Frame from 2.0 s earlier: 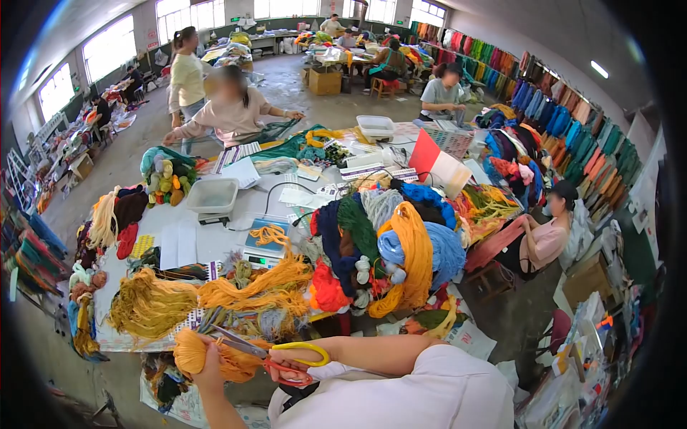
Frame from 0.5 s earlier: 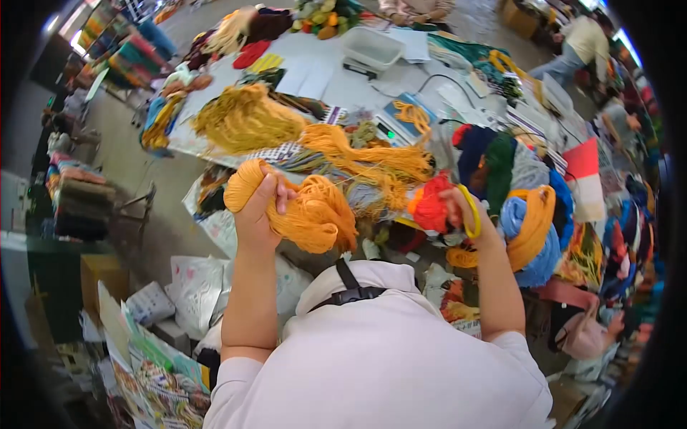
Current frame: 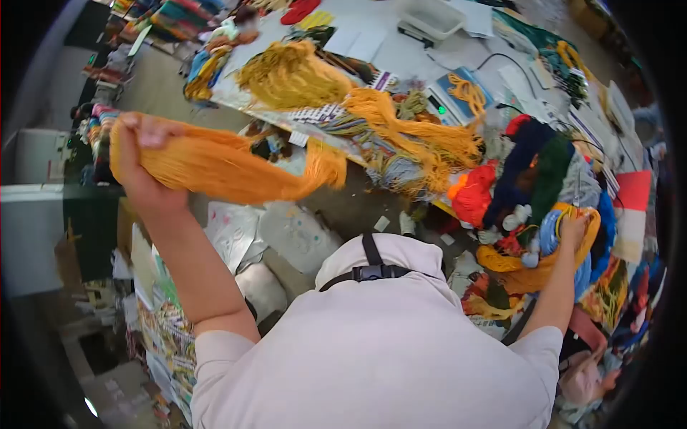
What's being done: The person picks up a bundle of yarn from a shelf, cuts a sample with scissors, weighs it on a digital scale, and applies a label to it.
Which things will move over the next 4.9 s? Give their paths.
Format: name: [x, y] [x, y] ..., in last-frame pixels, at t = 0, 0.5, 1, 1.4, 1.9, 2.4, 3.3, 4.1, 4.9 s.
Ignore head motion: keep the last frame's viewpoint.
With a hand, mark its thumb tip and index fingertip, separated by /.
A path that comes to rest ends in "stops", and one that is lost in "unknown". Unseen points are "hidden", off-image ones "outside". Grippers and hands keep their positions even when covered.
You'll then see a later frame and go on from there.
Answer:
large orange yarn bundle: [220, 164] [173, 157] [231, 170] [249, 161] [241, 161] [210, 143] [206, 133] [205, 203] [279, 194]
scissors with yellow and red handles: [565, 223] [548, 211] stops
thin bunch of orange yarn strands: hidden hidden hidden hidden hidden [238, 142] [224, 112] [499, 104] [485, 7]
left hand: [121, 129]/[130, 130] [33, 135]/[30, 131] [140, 149]/[152, 139] [191, 141]/[211, 114] [209, 148]/[235, 128] [214, 144]/[222, 115] [209, 138]/[229, 111] [143, 207]/[146, 195] [195, 209]/[203, 192]
right hand: [570, 211]/[580, 212] [550, 203]/[560, 204] [549, 206]/[560, 204] [320, 133]/[315, 119] [264, 162]/[266, 153] [245, 144]/[238, 141] [224, 113]/[232, 123] [569, 29]/[557, 27] unknown

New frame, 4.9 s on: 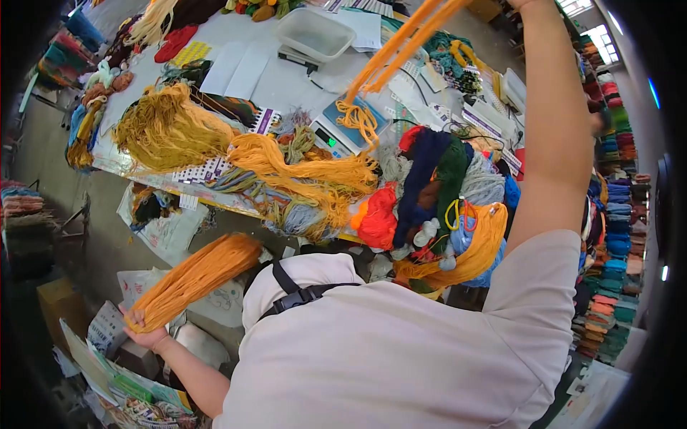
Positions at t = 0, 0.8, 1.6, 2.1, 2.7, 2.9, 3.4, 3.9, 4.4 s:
large orange yarn bundle: [191, 281] [206, 272] [212, 269] [203, 265] [214, 236] [214, 238] [208, 261] [204, 283] [184, 323]
thin bunch of orange yarn strands: [399, 48] [356, 116] [354, 115] [349, 115] [251, 211] [251, 212] [263, 217] [397, 107] [415, 55]
left hand: [123, 325]/[121, 304] [158, 289]/[163, 283] [158, 297]/[166, 291] [174, 288]/[179, 269] [237, 235]/[240, 208] [244, 238]/[244, 214] [212, 274]/[243, 235] [150, 325]/[144, 313] [155, 343]/[161, 350]
right hand: outside [379, 153]/[375, 157] [373, 147]/[372, 140] [375, 132]/[371, 131] [258, 234]/[256, 234] [257, 238]/[254, 238] [276, 217]/[264, 225] [521, 12]/outside outside

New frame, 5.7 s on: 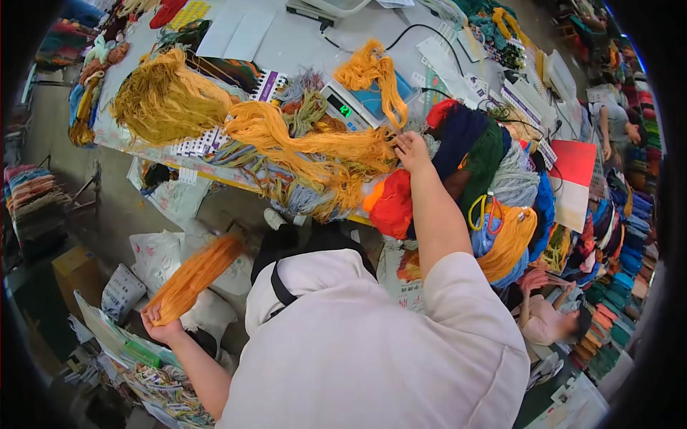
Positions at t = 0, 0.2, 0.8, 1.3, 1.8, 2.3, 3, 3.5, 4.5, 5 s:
large orange yarn bundle: [193, 279] [187, 278] [183, 284] [145, 315] [120, 342] [126, 348] [118, 344] [112, 337] [155, 306] [126, 328]
thin bunch of orange yarn strands: [375, 77] [375, 77] [372, 75] [179, 176] [126, 323] [122, 295] hidden hidden [337, 153] [482, 86]
left hand: [142, 312]/[143, 311] [135, 315]/[136, 312] [129, 328]/[129, 324] [128, 319]/[130, 303] [119, 341]/[116, 331] [116, 340]/[112, 335] [98, 349]/[92, 318] [118, 342]/[101, 316] [110, 356]/[115, 360] [100, 348]/[105, 339]
right hand: [407, 131]/[403, 131] [409, 125]/[406, 126] [401, 117]/[397, 120] [150, 224]/[156, 226] [124, 342]/[128, 342] [107, 301]/[111, 306] [122, 332]/[117, 327] [120, 339]/[119, 333] [465, 59]/[456, 56] [563, 8]/[539, 2]

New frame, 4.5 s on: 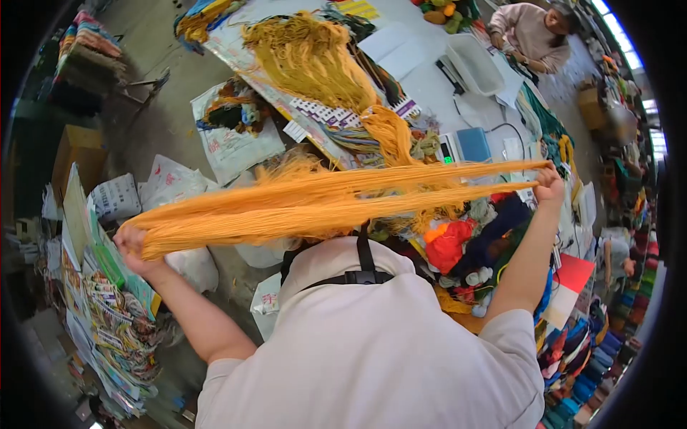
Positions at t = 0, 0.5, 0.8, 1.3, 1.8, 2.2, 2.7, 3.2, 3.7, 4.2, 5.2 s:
large orange yarn bundle: [225, 217] [172, 217] [190, 205] [309, 203] [306, 198] [304, 202] [277, 215] [198, 243] [188, 239] [180, 219] [234, 204]
thin bunch of orange yarn strands: [456, 182] [567, 178] [582, 145] [475, 139] [475, 148] [475, 148] [473, 128] [237, 191] hidden hidden [362, 129]
left hand: [118, 236]/[121, 244] [117, 217]/[135, 212] [125, 208]/[136, 201] [219, 200]/[228, 190] [230, 209]/[232, 192] [215, 205]/[220, 197] [211, 213]/[228, 170] [146, 238]/[168, 167] [152, 244]/[182, 180] [191, 228]/[184, 182] [179, 236]/[194, 232]
right hand: [552, 163]/[550, 160] [609, 157]/[601, 152] [635, 121]/[631, 121] [491, 160]/[488, 164] [485, 192]/[479, 191] [487, 183]/[480, 185] [476, 127]/[474, 131] [260, 201]/[268, 196] [224, 232]/[226, 223] [205, 221]/[211, 208] [427, 70]/[416, 77]

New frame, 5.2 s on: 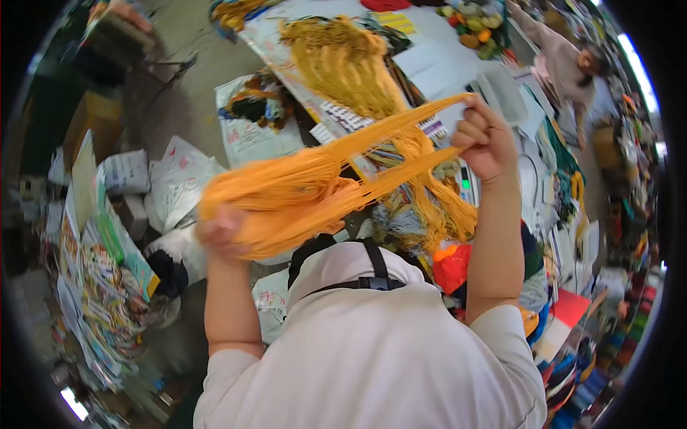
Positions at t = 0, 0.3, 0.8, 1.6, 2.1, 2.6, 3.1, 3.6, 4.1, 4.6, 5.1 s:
large orange yarn bundle: [274, 201] [295, 182] [201, 213] [272, 206] [275, 222] [294, 217] [312, 213] [290, 206] [228, 215] [197, 215] [197, 212]
thin bunch of orange yarn strands: [403, 145] [472, 172] [561, 211] [551, 158] [490, 177] [491, 177] [491, 175] [487, 159] [294, 172] [276, 170] [271, 172]
left hand: [209, 225]/[227, 224] [170, 180]/[172, 188] [138, 203]/[138, 206] [174, 215]/[175, 217] [191, 208]/[196, 209] [216, 206]/[225, 203] [233, 208]/[243, 201] [244, 196]/[266, 175] [209, 200]/[240, 164] [188, 202]/[216, 167] [208, 207]/[212, 166]
right hand: [475, 101]/[466, 106] [560, 162]/[559, 164] [618, 191]/[612, 184] [604, 147]/[600, 143] [495, 216]/[487, 217] [502, 208]/[495, 210] [498, 206]/[492, 213] [483, 169]/[478, 165] [263, 204]/[265, 198] [237, 203]/[241, 198] [231, 202]/[235, 201]

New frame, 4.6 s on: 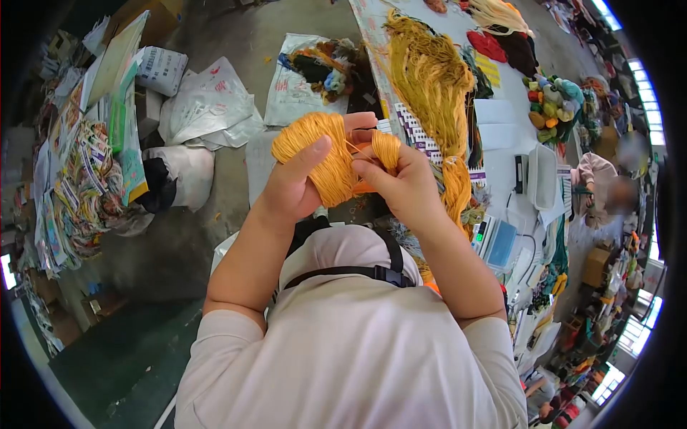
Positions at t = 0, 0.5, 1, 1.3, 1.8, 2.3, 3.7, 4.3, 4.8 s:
large orange yarn bundle: [317, 153] [307, 148] [317, 176] [318, 174] [334, 165] [347, 152] [462, 206] [408, 204] [264, 139]
thin bunch of orange yarn strands: [384, 150] [383, 150] [395, 146] [356, 146] hidden hidden [469, 162] [505, 250] [550, 312]
left hand: [326, 135]/[364, 116] [336, 153]/[351, 112] [296, 134]/[320, 116] [299, 129]/[335, 113] [326, 134]/[381, 122] [376, 179]/[390, 130] [468, 213]/[496, 183] [298, 100]/[299, 111] [214, 100]/[235, 89]
right hand: [357, 164]/[359, 160] [361, 161]/[357, 161] [445, 89]/[434, 105] [361, 124]/[358, 140] [365, 177]/[367, 162] [403, 175]/[402, 169] [510, 203]/[502, 210] [562, 283]/[560, 285] [593, 319]/[590, 315]

